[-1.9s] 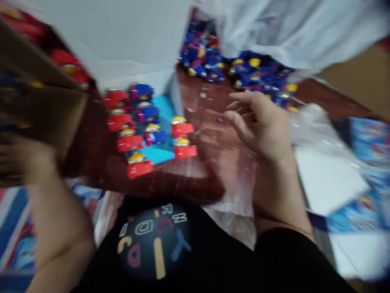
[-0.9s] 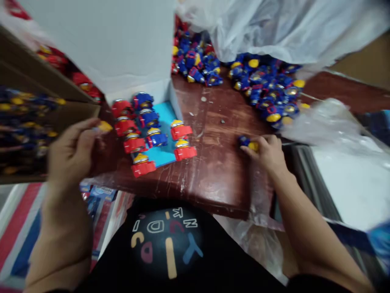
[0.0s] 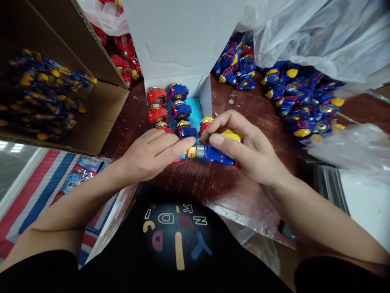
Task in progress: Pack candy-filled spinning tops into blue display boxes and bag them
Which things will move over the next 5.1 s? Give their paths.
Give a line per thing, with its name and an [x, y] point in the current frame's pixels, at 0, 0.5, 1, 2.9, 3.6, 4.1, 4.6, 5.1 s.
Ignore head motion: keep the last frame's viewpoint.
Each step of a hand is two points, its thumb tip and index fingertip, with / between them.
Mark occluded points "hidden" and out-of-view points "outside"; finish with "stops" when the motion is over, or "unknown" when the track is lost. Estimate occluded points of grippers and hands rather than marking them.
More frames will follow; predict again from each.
blue spinning top launcher: [219, 151] [218, 118] [194, 157] [190, 152] stops
blue spinning top launcher: hidden hidden hidden [317, 74] [221, 121] [236, 115] [240, 60] [200, 92]
candy tube with yellow cap: [186, 152] [178, 133] hidden hidden hidden hidden hidden hidden
candy tube with yellow cap: hidden hidden hidden [137, 98] [181, 133] [186, 124] [202, 83] hidden
left hand: [177, 152]/[196, 144] [177, 150]/[178, 117] [167, 159]/[173, 154] [140, 106]/[136, 90] [185, 139]/[194, 121] [189, 118]/[194, 128] [192, 94]/[196, 74] [184, 93]/[190, 88]
right hand: [214, 138]/[212, 136] [226, 137]/[231, 95] [204, 159]/[188, 153] [288, 69]/[271, 68] [216, 136]/[213, 117] [237, 109]/[229, 93] [229, 87]/[237, 46] [199, 91]/[198, 91]

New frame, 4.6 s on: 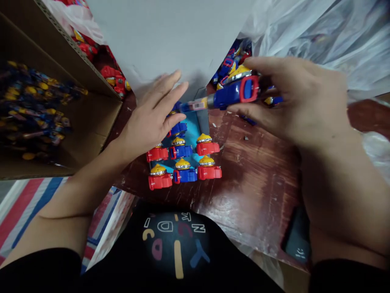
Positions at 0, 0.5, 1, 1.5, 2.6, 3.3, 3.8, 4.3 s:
blue display box: [180, 122] [180, 122] [180, 122] [180, 122] [180, 122] [180, 122] [175, 114] [180, 129]
blue spinning top launcher: [236, 88] [194, 110] [191, 109] [191, 109] [191, 109] [191, 109] [191, 109] hidden
blue spinning top launcher: hidden hidden hidden [267, 123] [243, 108] [191, 131] [199, 127] hidden
candy tube with yellow cap: hidden hidden hidden [97, 108] [204, 120] hidden hidden hidden
left hand: [185, 118]/[189, 95] [176, 114]/[184, 107] [67, 128]/[59, 123] [103, 115]/[98, 99] [142, 190]/[146, 178] [83, 124]/[68, 117] [16, 15]/[119, 44] [148, 161]/[133, 166]
right hand: [225, 113]/[233, 69] [193, 108]/[192, 106] unknown

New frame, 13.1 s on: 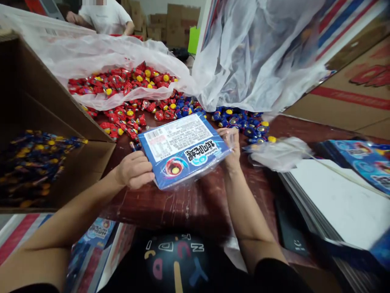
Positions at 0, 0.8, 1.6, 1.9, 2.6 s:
blue display box: [185, 151] [166, 177] hidden hidden [188, 180]
clear plastic bag: [195, 149] [181, 163] hidden hidden [171, 156]
left hand: [156, 171]/[147, 166] [133, 167]/[135, 172] unknown

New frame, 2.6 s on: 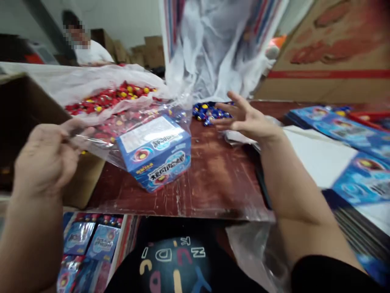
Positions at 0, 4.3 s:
bundle of clear plastic bags: [243, 136] [246, 122]
left hand: [58, 129]/[63, 134] [249, 143]/[255, 130]

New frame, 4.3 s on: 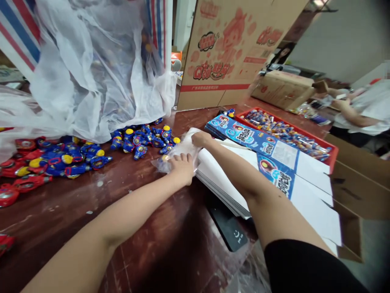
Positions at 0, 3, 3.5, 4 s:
bundle of clear plastic bags: [180, 153] [175, 203] [187, 187] [191, 186]
left hand: [190, 174]/[191, 155] [159, 231]/[153, 214] [193, 211]/[180, 197] [189, 215]/[174, 199]

